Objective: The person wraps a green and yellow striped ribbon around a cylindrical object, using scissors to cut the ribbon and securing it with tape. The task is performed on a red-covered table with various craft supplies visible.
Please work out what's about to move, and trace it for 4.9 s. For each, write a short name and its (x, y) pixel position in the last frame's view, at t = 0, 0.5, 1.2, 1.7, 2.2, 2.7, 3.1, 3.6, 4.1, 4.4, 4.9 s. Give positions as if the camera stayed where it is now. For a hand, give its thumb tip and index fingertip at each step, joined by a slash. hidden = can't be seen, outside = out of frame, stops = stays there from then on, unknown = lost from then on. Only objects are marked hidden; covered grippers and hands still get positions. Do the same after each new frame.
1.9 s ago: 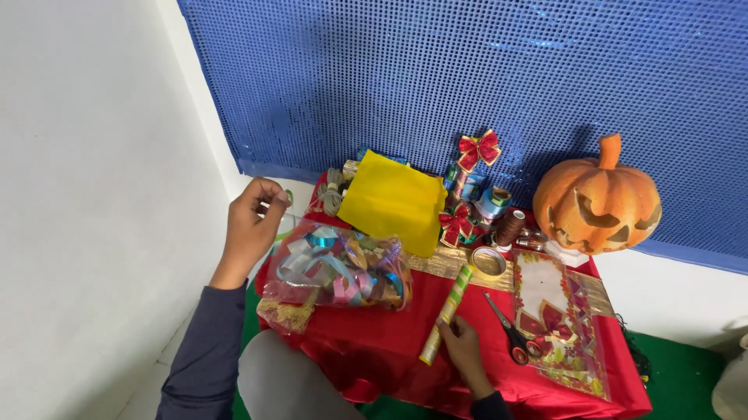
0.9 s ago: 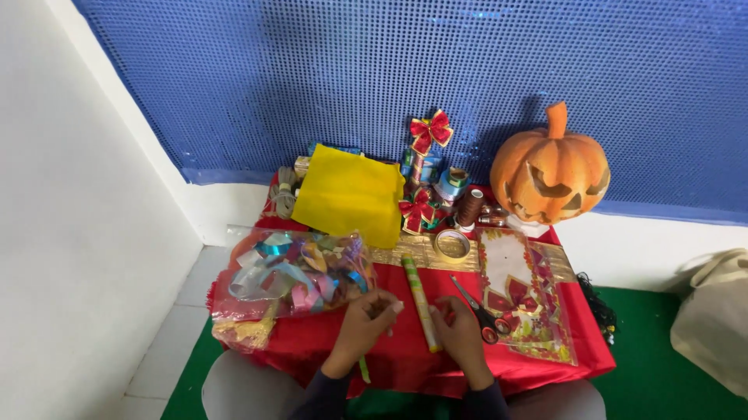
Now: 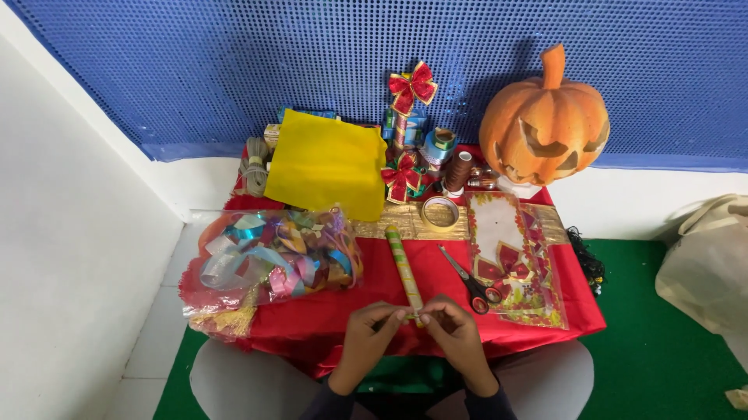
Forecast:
green ribbon strip: (410, 316) (414, 320) (382, 328) (354, 326) (366, 327) (367, 319) (404, 328) (415, 344) (426, 357) (419, 338) (393, 329)
left hand: (404, 311)/(414, 311) (413, 319)/(412, 326) (402, 321)/(390, 332) (364, 320)/(363, 331) (368, 324)/(369, 333) (369, 319)/(373, 319) (404, 328)/(408, 328) (421, 341)/(424, 344) (425, 347)/(424, 361) (417, 332)/(416, 342) (423, 342)/(419, 350)
right hand: (423, 315)/(421, 315) (425, 312)/(425, 317) (469, 291)/(464, 291) (549, 286)/(548, 278) (533, 287)/(539, 287) (535, 297)/(535, 283) (432, 332)/(428, 321) (423, 335)/(419, 337) (431, 342)/(427, 344) (429, 344)/(425, 337) (428, 338)/(431, 342)

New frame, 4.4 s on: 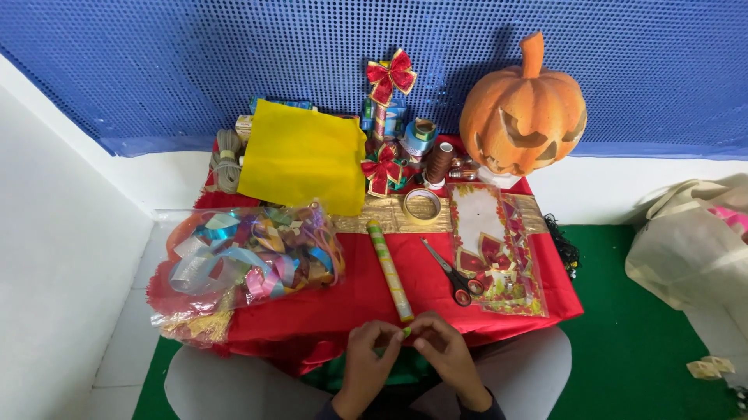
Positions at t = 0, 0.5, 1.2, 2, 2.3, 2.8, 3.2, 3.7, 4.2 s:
green ribbon strip: (406, 334) (379, 326) (406, 338) (403, 337) (407, 339) (411, 336) (409, 337) (386, 333) (377, 331)
left hand: (403, 329)/(402, 338) (410, 338)/(406, 346) (408, 332)/(408, 337) (406, 331)/(405, 338) (407, 336)/(406, 342) (414, 333)/(413, 333) (410, 334)/(408, 343) (395, 328)/(393, 335) (386, 326)/(385, 329)
right hand: (415, 339)/(411, 332) (414, 333)/(417, 337) (414, 335)/(417, 315) (411, 334)/(410, 333) (414, 335)/(414, 340) (416, 329)/(414, 332) (416, 330)/(414, 333) (466, 293)/(469, 280) (457, 295)/(467, 283)

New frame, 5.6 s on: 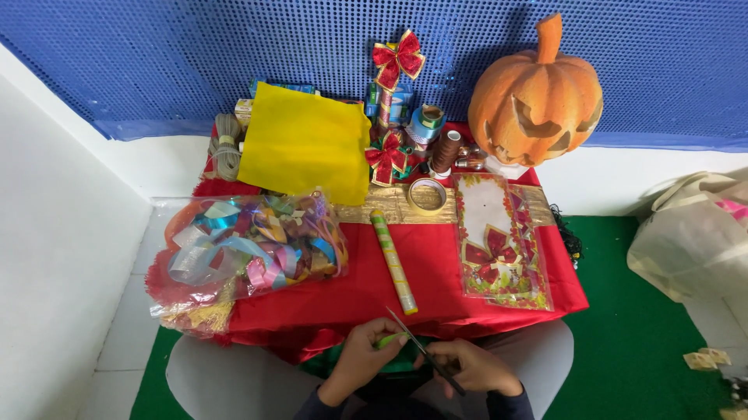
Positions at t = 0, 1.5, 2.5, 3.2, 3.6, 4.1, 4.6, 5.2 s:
green ribbon strip: (389, 339) (387, 315) (341, 321) (350, 327) (367, 334) (404, 330) (419, 334) (417, 341)
scissors with black and red handles: (427, 355) (452, 300) (455, 303) (452, 296) stops
left hand: (406, 333)/(404, 341) (383, 313)/(389, 324) (314, 293)/(314, 296) (317, 296)/(318, 298) (329, 303)/(335, 312) (383, 350)/(390, 362) (397, 348)/(402, 363) (416, 347)/(424, 346)
right hand: (433, 377)/(412, 367) (464, 323)/(470, 297) (464, 323)/(471, 298) (458, 318)/(464, 297) (442, 313)/(449, 312) (406, 330)/(394, 336) (435, 317)/(431, 318) (427, 327)/(419, 326)

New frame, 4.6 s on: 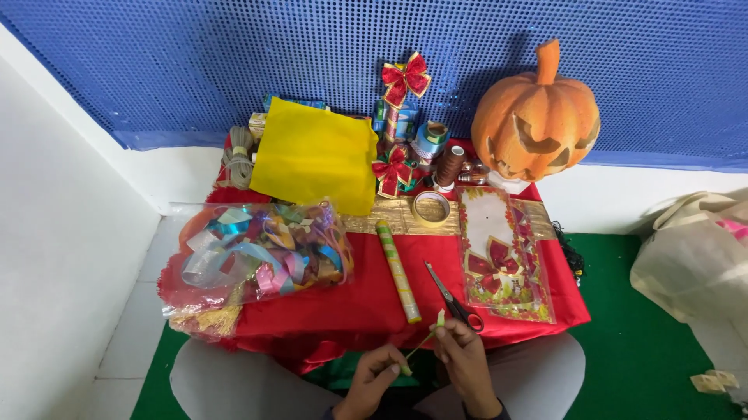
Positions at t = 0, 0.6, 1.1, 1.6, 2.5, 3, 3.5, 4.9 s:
green ribbon strip: (422, 343) (420, 350) (416, 345) (415, 345) (392, 355) (392, 358) (395, 357) (389, 352)
left hand: (400, 356)/(405, 371) (419, 356)/(427, 356) (412, 347)/(416, 347) (407, 345)/(411, 349) (405, 346)/(410, 344) (409, 351)/(414, 346) (408, 349)/(413, 345) (399, 345)/(402, 347)
right hand: (438, 327)/(435, 328) (430, 336)/(423, 335) (427, 338)/(417, 339) (430, 337)/(420, 338) (414, 345)/(411, 338) (417, 346)/(414, 341) (423, 340)/(419, 342) (520, 295)/(524, 293)

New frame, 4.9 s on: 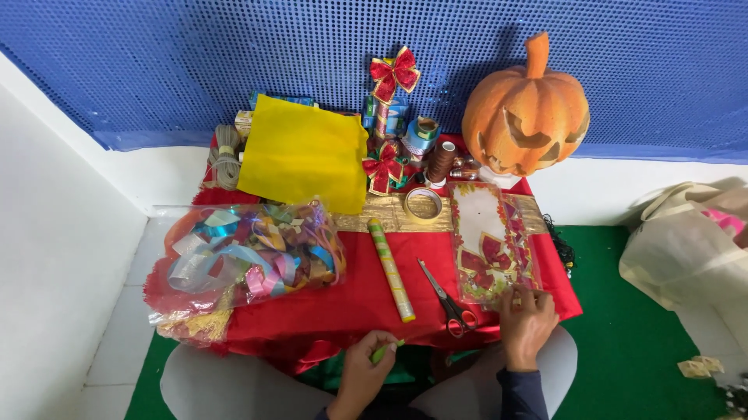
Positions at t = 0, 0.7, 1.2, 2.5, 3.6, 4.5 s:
yellow tube with green stripes: (392, 270) (392, 270) (392, 270) (392, 270) (392, 271) (393, 296)
green ribbon strip: (383, 351) (382, 351) (382, 351) (384, 343) (426, 345) (440, 346)
left hand: (393, 344)/(396, 346) (392, 342)/(395, 347) (392, 341)/(395, 347) (390, 338)/(393, 339) (410, 326)/(414, 317) (405, 317)/(383, 273)
right hand: (512, 290)/(516, 288) (499, 299)/(500, 292) (495, 300)/(498, 294) (436, 330)/(428, 322) (439, 337)/(435, 337) (448, 331)/(446, 333)

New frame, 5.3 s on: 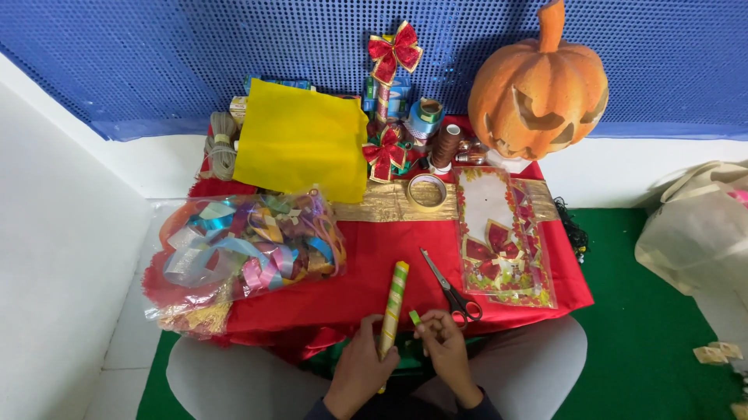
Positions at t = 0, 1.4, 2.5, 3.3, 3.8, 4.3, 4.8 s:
green ribbon strip: (416, 321) (408, 314) (403, 323) stops
left hand: (398, 346)/(386, 321) (393, 324)/(402, 337) (399, 326)/(400, 339) (400, 324)/(405, 331) (400, 323)/(405, 336) (394, 318)/(399, 342) (387, 313)/(400, 343)
right hand: (421, 325)/(422, 322) (410, 320)/(413, 299) (406, 322)/(407, 324) (406, 319)/(406, 322) (407, 319)/(406, 321) (406, 319)/(406, 319) (414, 326)/(412, 324)

